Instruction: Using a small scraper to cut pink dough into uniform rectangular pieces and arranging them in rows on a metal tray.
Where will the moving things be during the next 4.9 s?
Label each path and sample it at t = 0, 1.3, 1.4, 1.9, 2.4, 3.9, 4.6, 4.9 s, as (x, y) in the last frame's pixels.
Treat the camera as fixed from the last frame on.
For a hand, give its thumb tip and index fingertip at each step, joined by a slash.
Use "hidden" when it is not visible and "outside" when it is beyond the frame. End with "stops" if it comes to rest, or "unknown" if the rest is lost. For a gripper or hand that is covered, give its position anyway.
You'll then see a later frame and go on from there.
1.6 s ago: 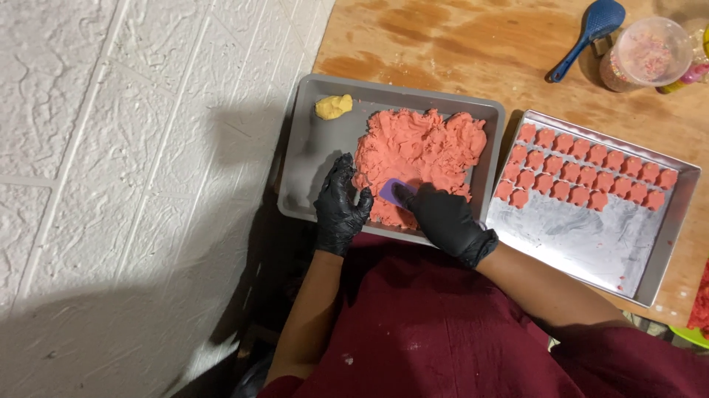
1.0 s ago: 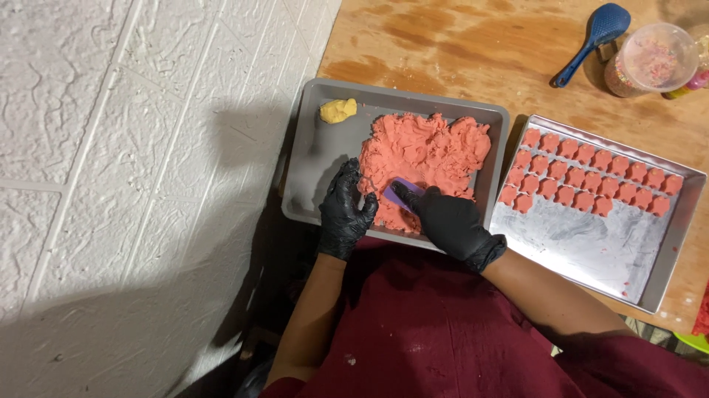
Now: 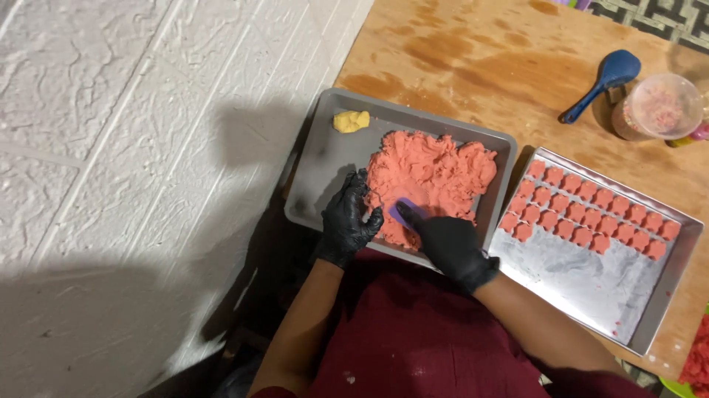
purple spatula: (407, 214) (414, 230) (422, 236) (424, 224) (414, 207) (409, 201) (459, 217) (432, 181)
left hand: (383, 208)/(363, 177) (381, 205)/(365, 176) (381, 205)/(365, 175) (382, 207)/(366, 179) (382, 207)/(366, 177) (382, 206)/(371, 172) (408, 218)/(409, 197) (405, 220)/(402, 183)
right hand: (422, 237)/(402, 206) (421, 253)/(412, 222) (430, 254)/(420, 227) (440, 248)/(429, 215) (421, 234)/(411, 196) (432, 217)/(413, 195) (474, 251)/(469, 222) (446, 217)/(441, 184)

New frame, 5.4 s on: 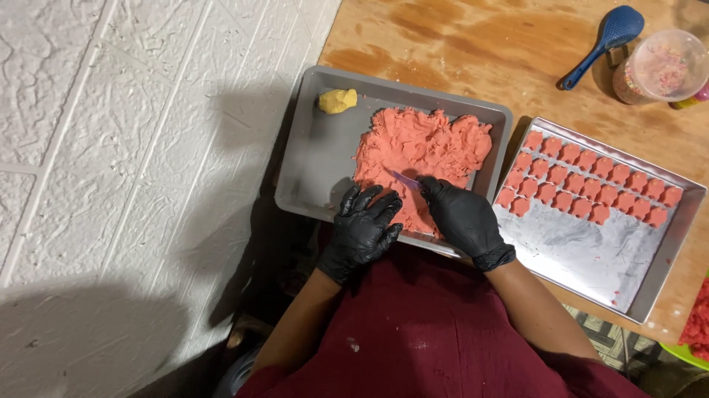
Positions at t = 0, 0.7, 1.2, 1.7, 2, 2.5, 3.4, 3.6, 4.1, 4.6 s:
left hand: (400, 225)/(399, 204) (408, 239)/(403, 212) (409, 239)/(400, 209) (419, 236)/(404, 197) (419, 233)/(401, 196) (417, 233)/(399, 198) (421, 237)/(402, 200) (419, 235)/(402, 198) (416, 243)/(395, 214) (416, 241)/(397, 212)

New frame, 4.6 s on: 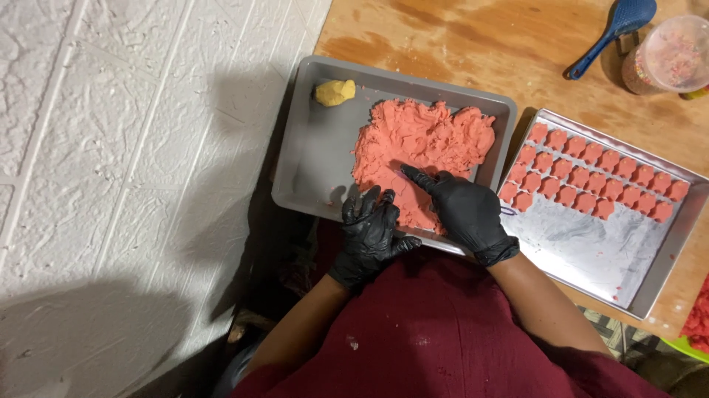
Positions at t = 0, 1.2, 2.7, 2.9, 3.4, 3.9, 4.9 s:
purple spatula: (400, 170) (404, 171) (402, 175) (402, 174) (411, 184) (434, 172) (434, 179)
small metal cookie cutter: hidden hidden hidden hidden (387, 196) (404, 192) (406, 189)
left hand: (417, 238)/(397, 208) (405, 233)/(388, 210) (411, 236)/(385, 221) (413, 235)/(386, 221) (396, 200)/(388, 162) (402, 197)/(406, 179) (421, 199)/(412, 174)
right hand: (434, 196)/(418, 166) (441, 187)/(412, 150) (400, 177)/(405, 167) (396, 182)/(408, 183) (426, 196)/(407, 171) (453, 204)/(451, 167) (453, 212)/(450, 174)

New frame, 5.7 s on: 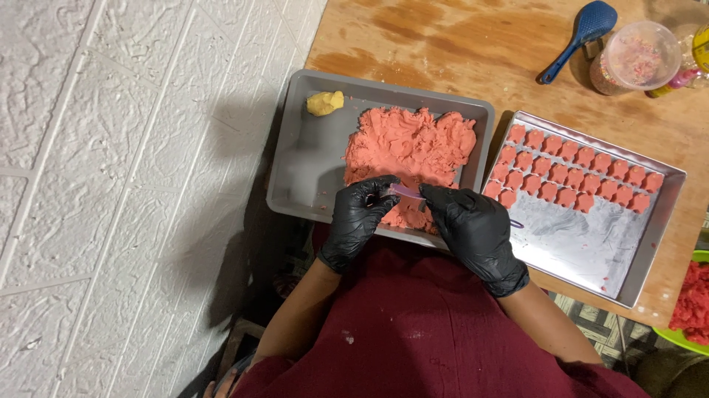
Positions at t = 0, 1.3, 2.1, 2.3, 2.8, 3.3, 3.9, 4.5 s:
purple spatula: (408, 192) (424, 178) (426, 173) (402, 181) (409, 165) (418, 167) (389, 192) (411, 175)
small metal cookie cutter: (390, 192) (380, 180) (383, 183) (384, 185) (385, 185) (381, 189) stops
cut pink dough piece: (391, 192) (380, 180) (383, 183) (384, 186) (385, 185) (381, 189) stops
left hand: (401, 193)/(396, 180) (379, 185)/(377, 160) (383, 189)/(379, 164) (380, 187)/(378, 163) (381, 188)/(378, 168) (382, 196)/(373, 164) (388, 194)/(386, 173) (377, 195)/(376, 171)
right hand: (433, 204)/(434, 181) (455, 207)/(433, 172) (443, 199)/(433, 166) (424, 204)/(414, 180) (428, 182)/(422, 157) (428, 180)/(435, 136) (402, 200)/(397, 164) (424, 187)/(425, 150)

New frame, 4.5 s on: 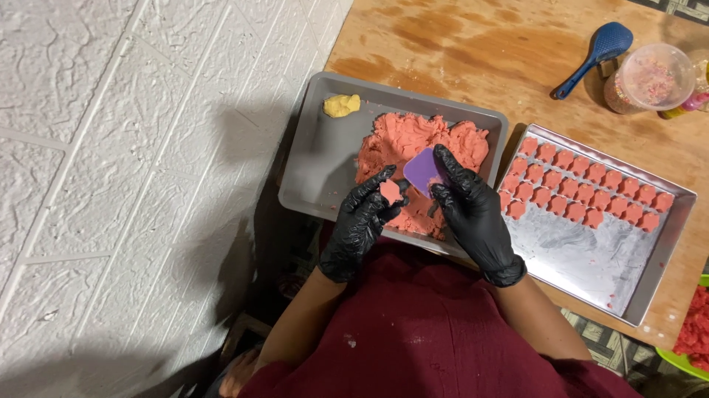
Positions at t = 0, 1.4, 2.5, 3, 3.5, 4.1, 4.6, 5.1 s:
purple spatula: (424, 175) (415, 161) (550, 190) stops
small metal cookie cutter: (390, 191) (391, 197) (536, 232) (545, 225) (533, 215) stops
cut pink dough piece: (390, 191) (391, 197) (530, 232) (531, 223) (524, 214) (527, 214) stops
left hand: (387, 195)/(388, 172) (384, 201)/(385, 180) (543, 245)/(557, 218) (548, 231)/(551, 212) (531, 222)/(543, 203) (528, 219)/(540, 202) (530, 220)/(539, 202) (535, 222)/(542, 202)
right hand: (436, 188)/(439, 152) (429, 177)/(426, 140) (545, 254)/(546, 224) (537, 254)/(541, 229) (527, 235)/(550, 227) (517, 225)/(536, 229) (541, 233)/(537, 220) (535, 235)/(534, 222)

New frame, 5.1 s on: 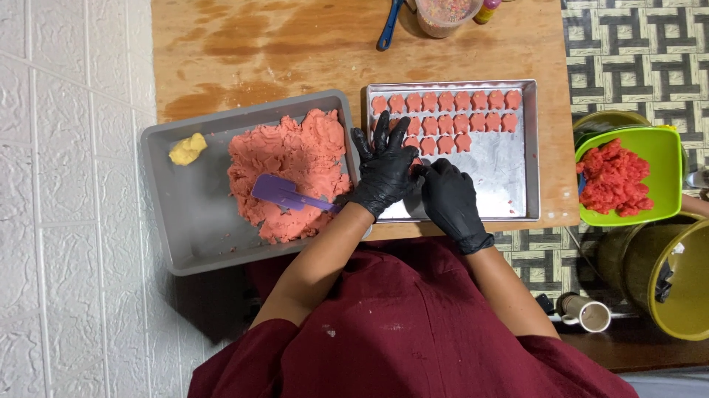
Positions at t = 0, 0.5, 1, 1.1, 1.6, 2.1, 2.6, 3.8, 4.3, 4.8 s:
small metal cookie cutter: (417, 165) (414, 166) (393, 165) (377, 162) (303, 173) (298, 173) (302, 177) (284, 180) (289, 172) (265, 183)
left hand: (419, 172)/(414, 152) (415, 180)/(416, 157) (407, 177)/(404, 149) (384, 171)/(377, 148) (324, 171)/(298, 150) (320, 173)/(290, 151) (311, 181)/(301, 160) (285, 191)/(271, 163) (298, 192)/(293, 165) (274, 196)/(265, 173)
right hand: (424, 184)/(419, 172) (436, 178)/(431, 162) (437, 179)/(425, 162) (431, 187)/(422, 162) (428, 175)/(426, 160) (424, 165)/(428, 162) (409, 182)/(399, 164) (289, 197)/(281, 179) (290, 192)/(273, 170) (307, 174)/(289, 181)

